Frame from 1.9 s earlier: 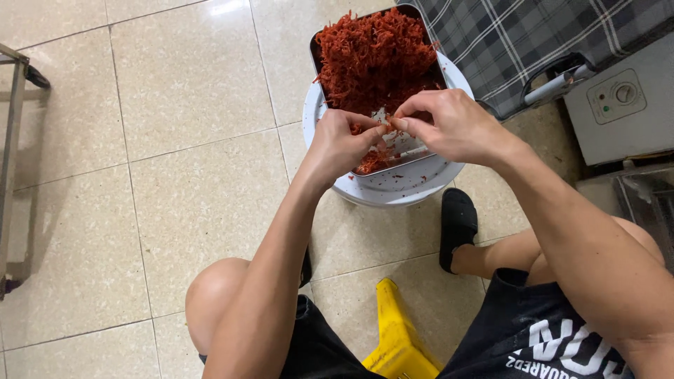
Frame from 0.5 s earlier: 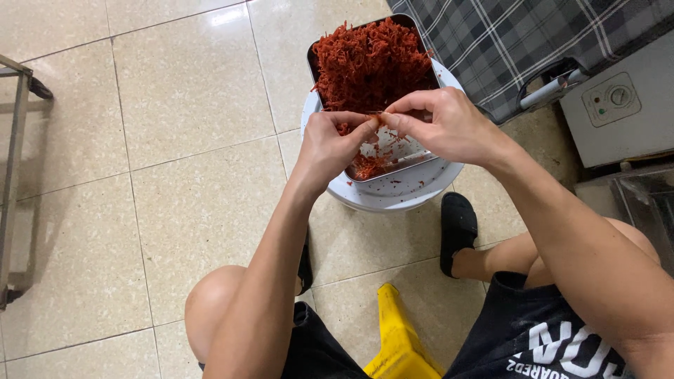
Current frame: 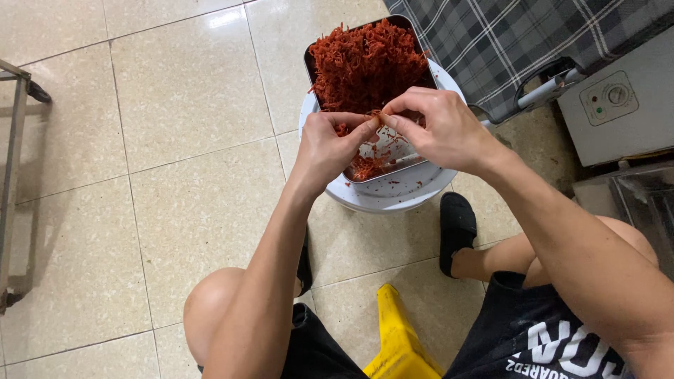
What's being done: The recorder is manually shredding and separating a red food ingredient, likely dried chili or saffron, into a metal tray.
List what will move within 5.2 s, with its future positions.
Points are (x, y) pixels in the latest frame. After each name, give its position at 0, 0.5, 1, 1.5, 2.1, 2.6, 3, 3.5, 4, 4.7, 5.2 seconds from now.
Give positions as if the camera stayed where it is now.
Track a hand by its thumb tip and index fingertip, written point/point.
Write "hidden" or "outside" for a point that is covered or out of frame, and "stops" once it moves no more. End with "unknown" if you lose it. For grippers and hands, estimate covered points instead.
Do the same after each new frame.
left hand: (377, 120)/(375, 121) (370, 122)/(372, 118) (375, 115)/(373, 109) (368, 115)/(365, 109) (365, 114)/(362, 107) (370, 111)/(369, 106) (366, 106)/(365, 105) (363, 108)/(360, 102) (374, 113)/(372, 108) stops
right hand: (389, 120)/(386, 115) (391, 126)/(385, 119) (389, 116)/(386, 111) (389, 116)/(387, 109) (395, 107)/(390, 104) (391, 110)/(387, 105) (394, 105)/(389, 101) (391, 111)/(388, 106) (392, 111)/(389, 104) (391, 117)/(388, 112) (389, 113)/(386, 107)

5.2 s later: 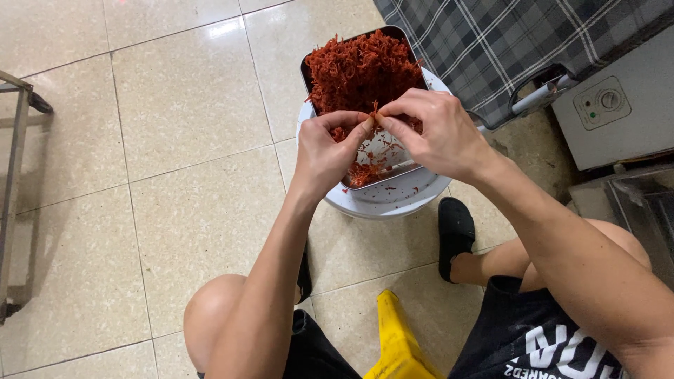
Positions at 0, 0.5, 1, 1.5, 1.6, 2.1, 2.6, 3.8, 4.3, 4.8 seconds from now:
small clump of red shreds: (374, 119) (373, 115) (375, 121) (373, 120) (374, 118) (369, 120) (373, 116) (372, 130) (379, 146) (373, 156)
left hand: (370, 122)/(368, 118) (363, 121)/(360, 117) (372, 123)/(371, 119) (362, 126)/(361, 123) (361, 124)/(361, 121) (355, 122)/(363, 117) (364, 122)/(370, 117) (367, 133)/(369, 130) (371, 145)/(369, 148) (366, 158)/(364, 154)
right hand: (386, 120)/(382, 114) (392, 111)/(392, 107) (385, 122)/(384, 116) (393, 111)/(393, 109) (398, 107)/(398, 104) (385, 128)/(380, 120) (382, 120)/(377, 118) (386, 134)/(381, 125) (390, 145)/(388, 139) (399, 145)/(398, 136)

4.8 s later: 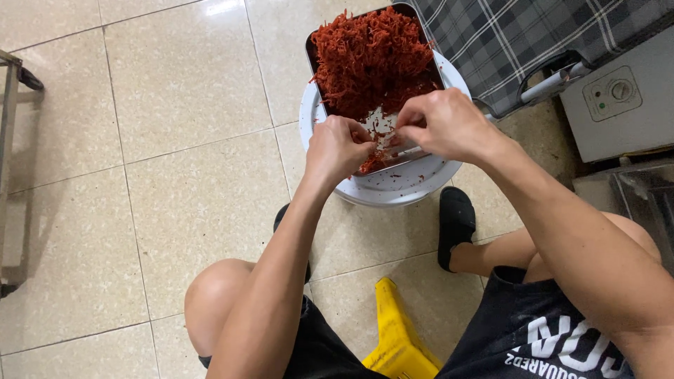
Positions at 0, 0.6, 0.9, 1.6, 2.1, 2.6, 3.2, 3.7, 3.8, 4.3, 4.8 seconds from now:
small clump of red shreds: (377, 142) (353, 134) (348, 134) (367, 112) (385, 105) (376, 114) (384, 104) (388, 102) (386, 105) (386, 98) (379, 101)
left hand: (369, 143)/(368, 140) (350, 97)/(362, 113) (332, 88)/(364, 102) (355, 97)/(370, 88) (376, 109)/(384, 98) (372, 110)/(374, 92) (376, 105)/(385, 102) (374, 102)/(383, 101) (373, 105)/(383, 106) (369, 102)/(375, 98) (364, 99)/(374, 98)
right hand: (404, 131)/(403, 122) (395, 134)/(376, 131) (385, 136)/(378, 123) (384, 116)/(379, 107) (399, 89)/(394, 91) (409, 78)/(402, 73) (391, 92)/(386, 97) (398, 84)/(389, 89) (394, 87)/(387, 92) (400, 83)/(390, 95) (392, 97)/(386, 89)

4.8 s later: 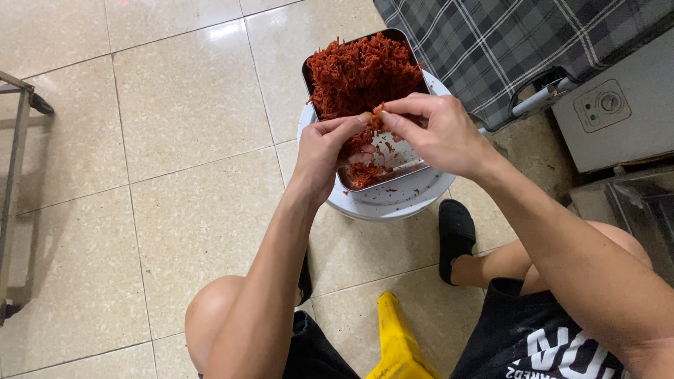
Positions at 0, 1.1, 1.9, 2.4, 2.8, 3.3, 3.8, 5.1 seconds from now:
left hand: (361, 118)/(370, 118) (355, 123)/(369, 121) (366, 128)/(362, 100) (373, 132)/(369, 113) (365, 127)/(372, 125) (363, 126)/(366, 123) (370, 129)/(375, 125) (365, 122)/(369, 117)
right hand: (387, 117)/(381, 109) (389, 120)/(393, 116) (385, 126)/(382, 117) (385, 121)/(383, 116) (384, 120)/(382, 114) (396, 102)/(393, 100) (385, 119)/(383, 114) (384, 127)/(383, 122)

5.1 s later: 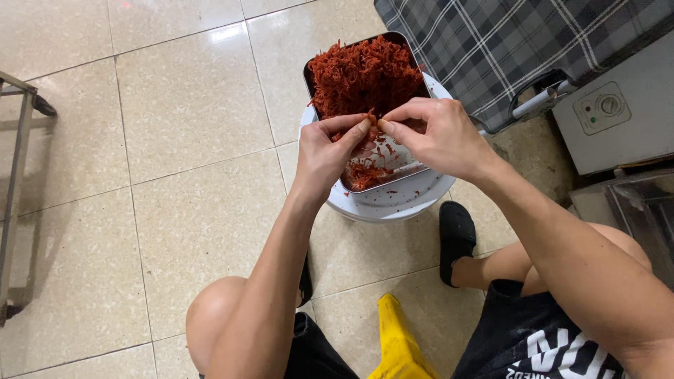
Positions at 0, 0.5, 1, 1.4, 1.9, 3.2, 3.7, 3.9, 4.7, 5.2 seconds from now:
small clump of red shreds: (373, 124) (359, 137) (373, 128) (381, 125) (381, 121) (375, 125) (369, 123) (376, 126) stops
left hand: (366, 121)/(370, 116) (355, 123)/(359, 108) (367, 127)/(367, 110) (374, 127)/(374, 115) (374, 128)/(375, 118) (365, 130)/(359, 109) (361, 127)/(355, 106) (364, 126)/(371, 122) (357, 124)/(361, 121) (365, 128)/(370, 125)
right hand: (385, 127)/(384, 121) (396, 148)/(386, 142) (393, 120)/(383, 111) (392, 117)/(386, 111) (394, 112)/(385, 94) (388, 123)/(383, 117) (384, 124)/(383, 118) (387, 122)/(380, 115) (390, 112)/(385, 108) (389, 114)/(382, 109)

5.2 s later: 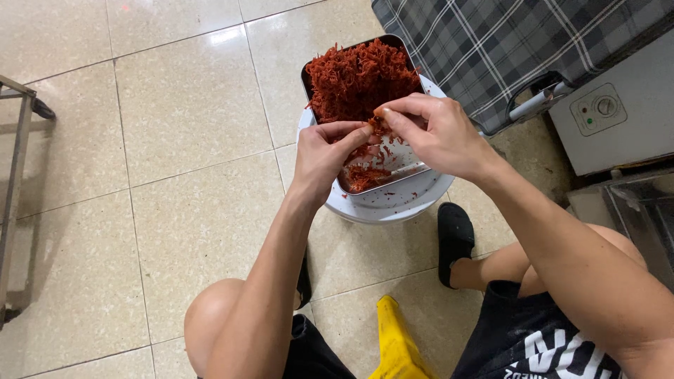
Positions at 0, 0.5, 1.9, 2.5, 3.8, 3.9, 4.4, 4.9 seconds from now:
right hand: (390, 115)/(382, 110) (388, 117)/(386, 111) (380, 124)/(380, 117) (384, 128)/(380, 117) (386, 125)/(384, 119) (386, 125)/(383, 120) (385, 128)/(384, 127) (392, 118)/(389, 119)

